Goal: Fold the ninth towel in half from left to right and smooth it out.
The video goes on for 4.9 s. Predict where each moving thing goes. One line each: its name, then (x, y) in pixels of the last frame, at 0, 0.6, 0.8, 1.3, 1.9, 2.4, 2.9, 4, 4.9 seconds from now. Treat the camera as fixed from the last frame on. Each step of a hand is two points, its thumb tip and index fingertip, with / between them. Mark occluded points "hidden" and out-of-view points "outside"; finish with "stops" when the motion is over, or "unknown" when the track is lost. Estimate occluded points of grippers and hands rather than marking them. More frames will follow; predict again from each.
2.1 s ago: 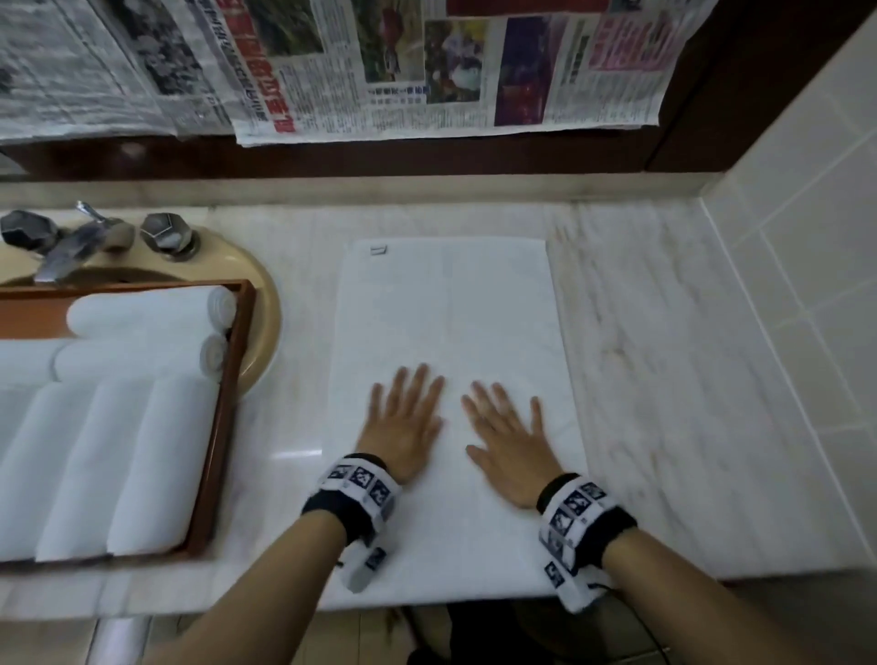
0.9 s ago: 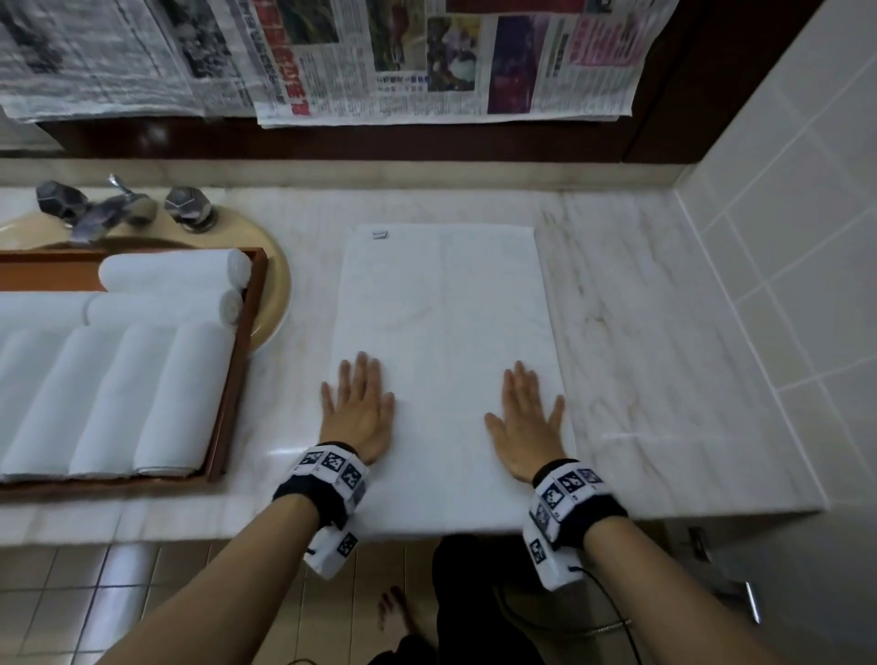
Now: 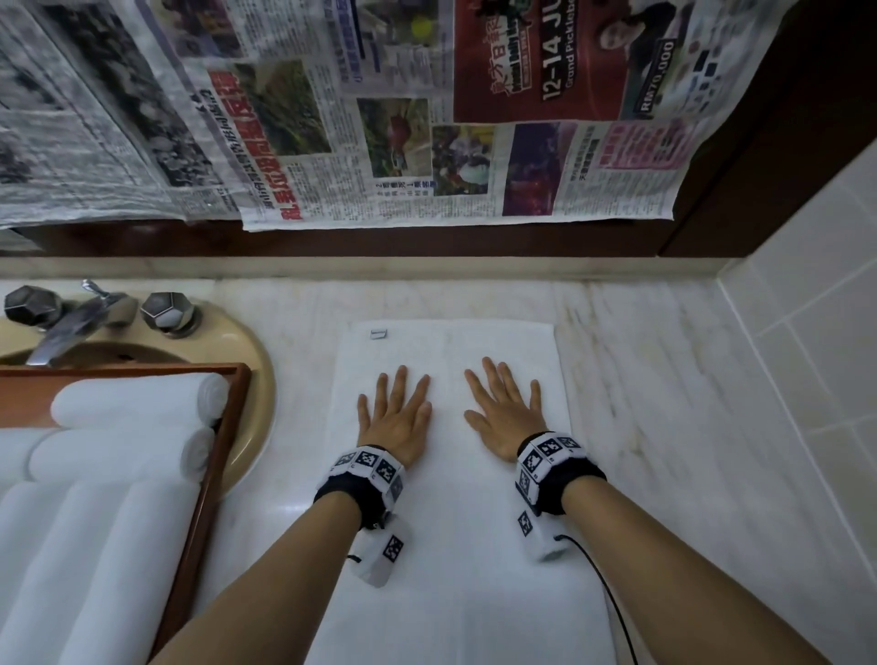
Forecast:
white hand towel: (455, 487) (460, 486) (462, 492) (406, 464) (423, 513) (400, 494) (398, 494) (395, 506) (409, 482)
left hand: (427, 405)/(425, 375) (391, 403)/(384, 367) (390, 406)/(386, 369) (517, 472)/(496, 493) (443, 424)/(437, 452) (324, 460)/(324, 484) (320, 424)/(322, 440) (322, 441)/(315, 461) (353, 402)/(345, 420)
right hand: (469, 412)/(470, 373) (546, 330)/(540, 325) (534, 328)/(537, 334) (457, 313)/(453, 312) (446, 295)/(442, 303) (357, 320)/(357, 322) (368, 335)/(364, 337) (362, 417)/(351, 372) (433, 485)/(435, 446)

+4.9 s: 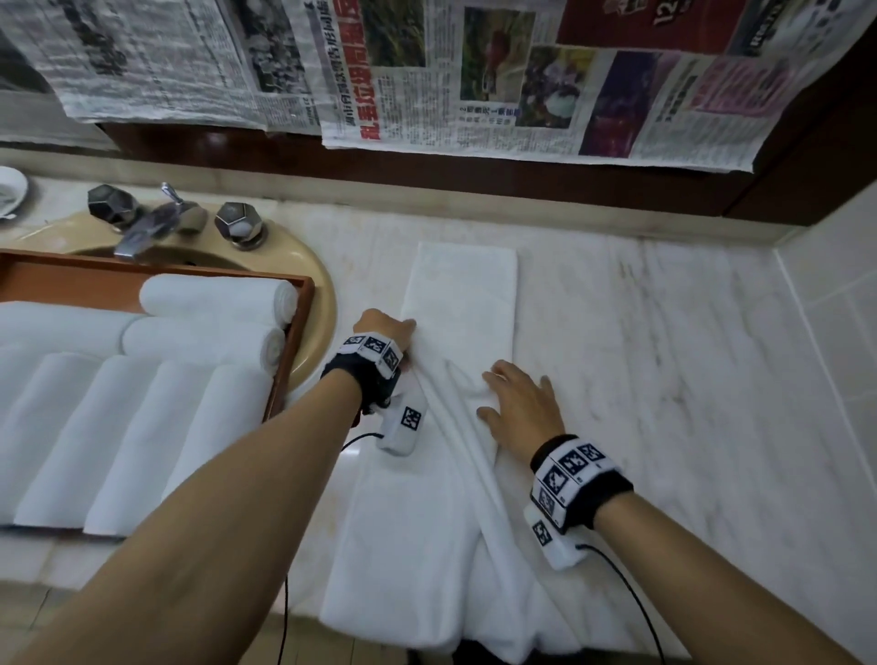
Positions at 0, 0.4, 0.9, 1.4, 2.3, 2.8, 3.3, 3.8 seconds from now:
white hand towel: (449, 411) (452, 414) (448, 433) (441, 436) (432, 441) stops
left hand: (413, 324)/(404, 339) (469, 502)/(486, 486) (438, 508)/(413, 525) (432, 599)/(413, 610) (340, 635)/(343, 622) (369, 554)/(351, 586) (354, 565)/(345, 581) (343, 552)/(345, 578)
right hand: (483, 407)/(486, 374) (486, 427)/(482, 389) (472, 462)/(481, 411) (476, 487)/(484, 407) (473, 494)/(481, 407) (443, 541)/(478, 561) (464, 559)/(493, 532) (441, 573)/(470, 571)

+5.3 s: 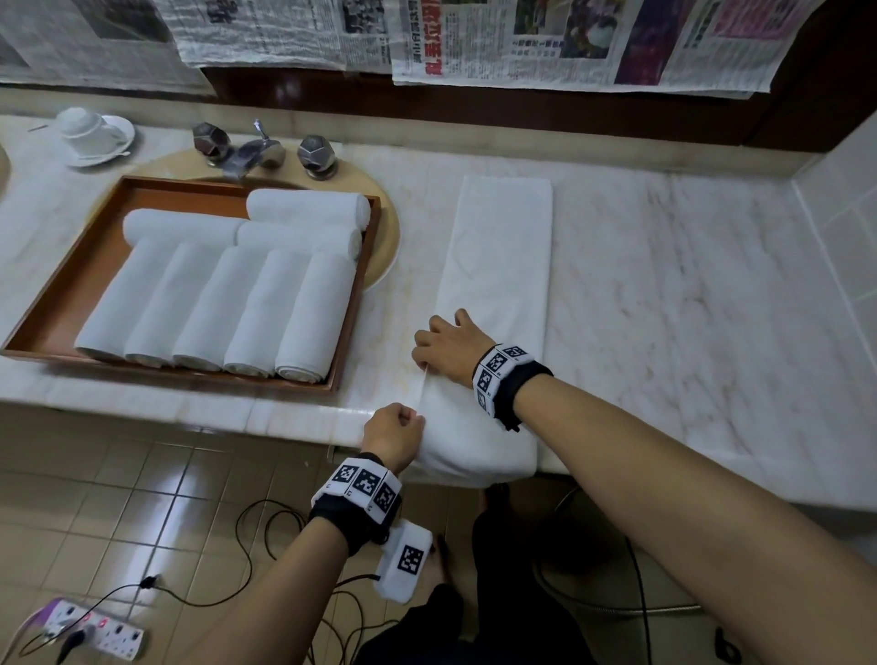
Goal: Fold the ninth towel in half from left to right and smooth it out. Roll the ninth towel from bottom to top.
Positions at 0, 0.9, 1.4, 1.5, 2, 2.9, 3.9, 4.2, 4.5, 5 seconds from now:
white hand towel: (493, 318) (489, 302) (468, 313) (491, 311) (491, 311) (498, 306) (499, 316) (499, 316) (499, 316) (509, 300)
left hand: (416, 413)/(417, 419) (424, 394)/(416, 402) (419, 369)/(403, 357) (466, 327)/(442, 300) (508, 282)/(482, 256) (488, 267)/(481, 236) (456, 265)/(438, 241) (489, 320)/(486, 285) (484, 339)/(479, 302) (448, 342)/(441, 330)
right hand: (434, 351)/(425, 359) (440, 319)/(434, 333) (474, 321)/(474, 289) (500, 317)/(514, 286) (509, 312)/(526, 277) (523, 280)/(542, 252) (548, 282)/(570, 256) (516, 328)/(526, 299) (519, 354)/(528, 316) (482, 310)/(454, 306)

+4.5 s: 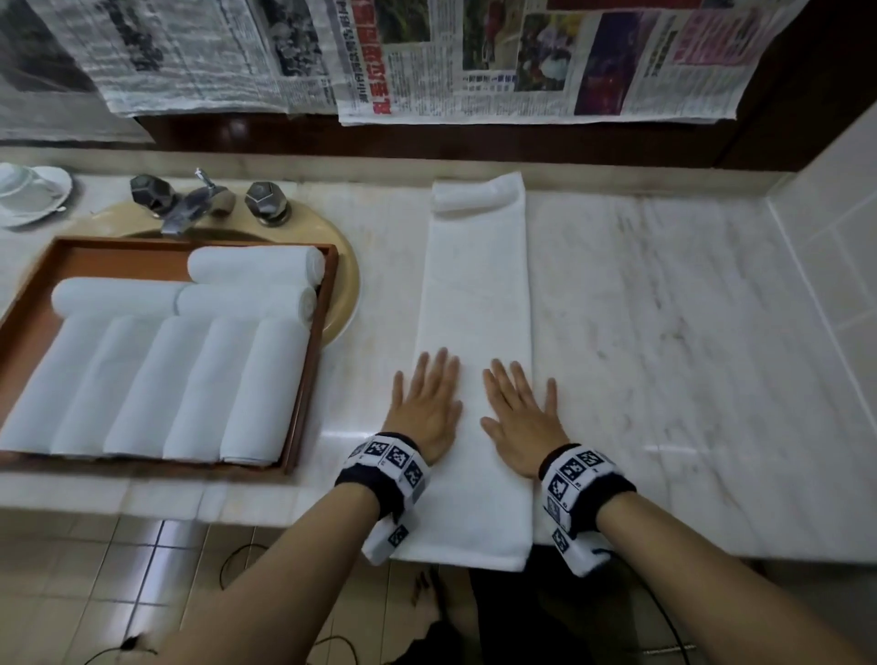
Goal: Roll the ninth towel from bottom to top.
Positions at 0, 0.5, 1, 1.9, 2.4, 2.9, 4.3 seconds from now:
white hand towel: (473, 359) (480, 343) (476, 339) (478, 335) (476, 362) (471, 355) (469, 358)
left hand: (451, 401)/(444, 358) (413, 403)/(407, 388) (426, 404)/(412, 398) (412, 413)/(409, 436) (478, 353)/(473, 318) (449, 308)/(438, 277) (465, 460)/(455, 411)
right hand: (490, 413)/(498, 369) (448, 367)/(418, 364) (433, 349)/(422, 359) (421, 348)/(406, 341) (490, 359)/(505, 321) (494, 324)/(511, 287) (472, 464)/(489, 413)

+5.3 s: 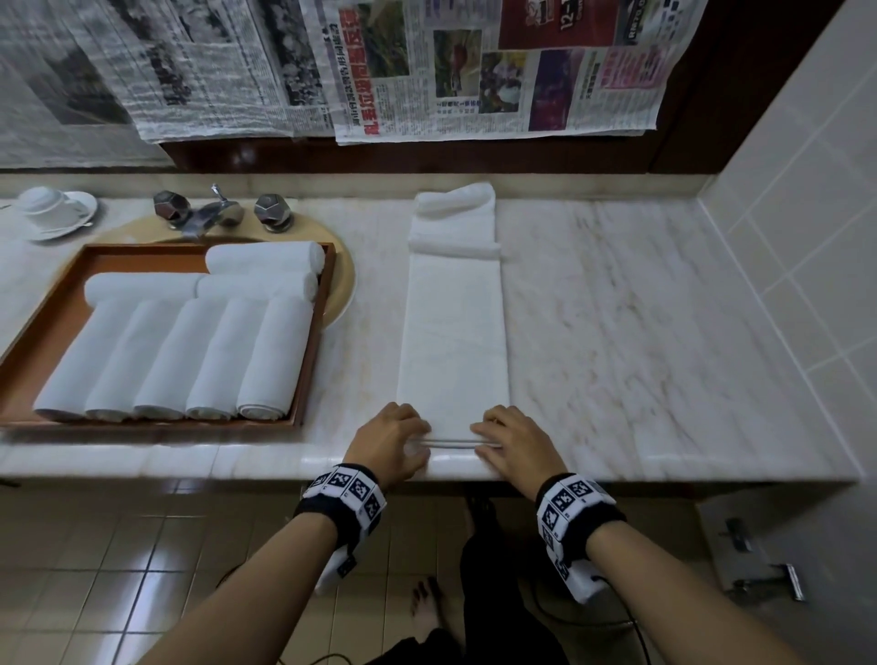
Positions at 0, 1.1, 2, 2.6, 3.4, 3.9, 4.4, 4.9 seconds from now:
left hand: (428, 453)/(429, 435) (408, 426)/(419, 426) (417, 412)/(415, 410) (428, 425)/(422, 418) (423, 403)/(429, 401) (439, 412)/(434, 404) (429, 411)/(434, 401) (437, 420)/(438, 416)
right hand: (478, 458)/(474, 437) (496, 453)/(495, 450) (505, 410)/(500, 413) (491, 463)/(491, 446) (496, 413)/(493, 414) (496, 441)/(478, 420) (494, 417)/(476, 410) (471, 440)/(463, 424)

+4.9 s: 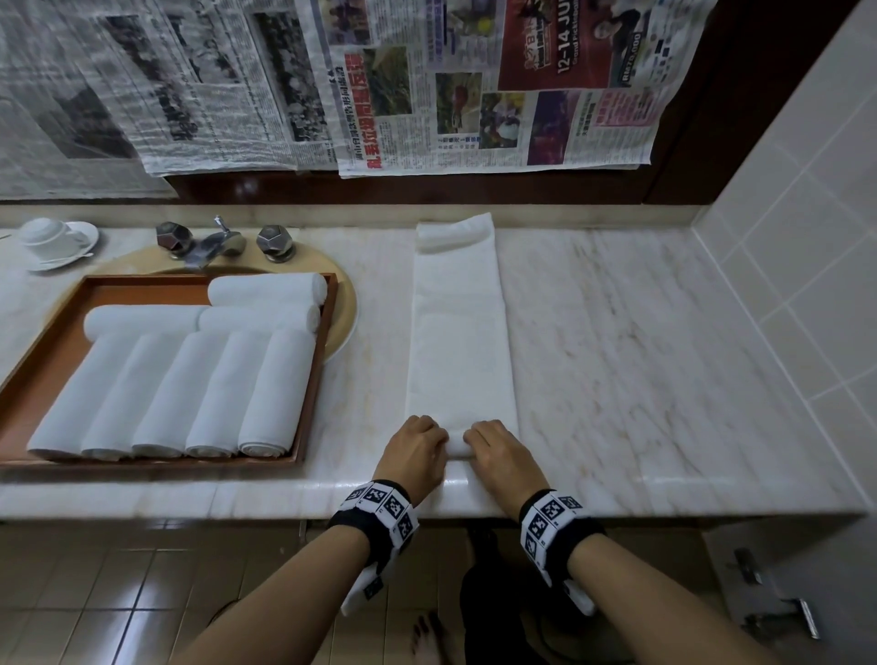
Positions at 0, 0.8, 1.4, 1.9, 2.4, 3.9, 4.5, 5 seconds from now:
left hand: (442, 455)/(443, 451) (445, 460)/(459, 450) (445, 461)/(462, 435) (447, 435)/(461, 422) (455, 426)/(467, 416) (447, 427)/(459, 406) (440, 440)/(455, 410) (435, 435)/(450, 414)
right hand: (476, 475)/(468, 458) (488, 463)/(470, 444) (487, 442)/(468, 422) (489, 440)/(474, 424) (481, 482)/(474, 432) (493, 437)/(472, 417) stops

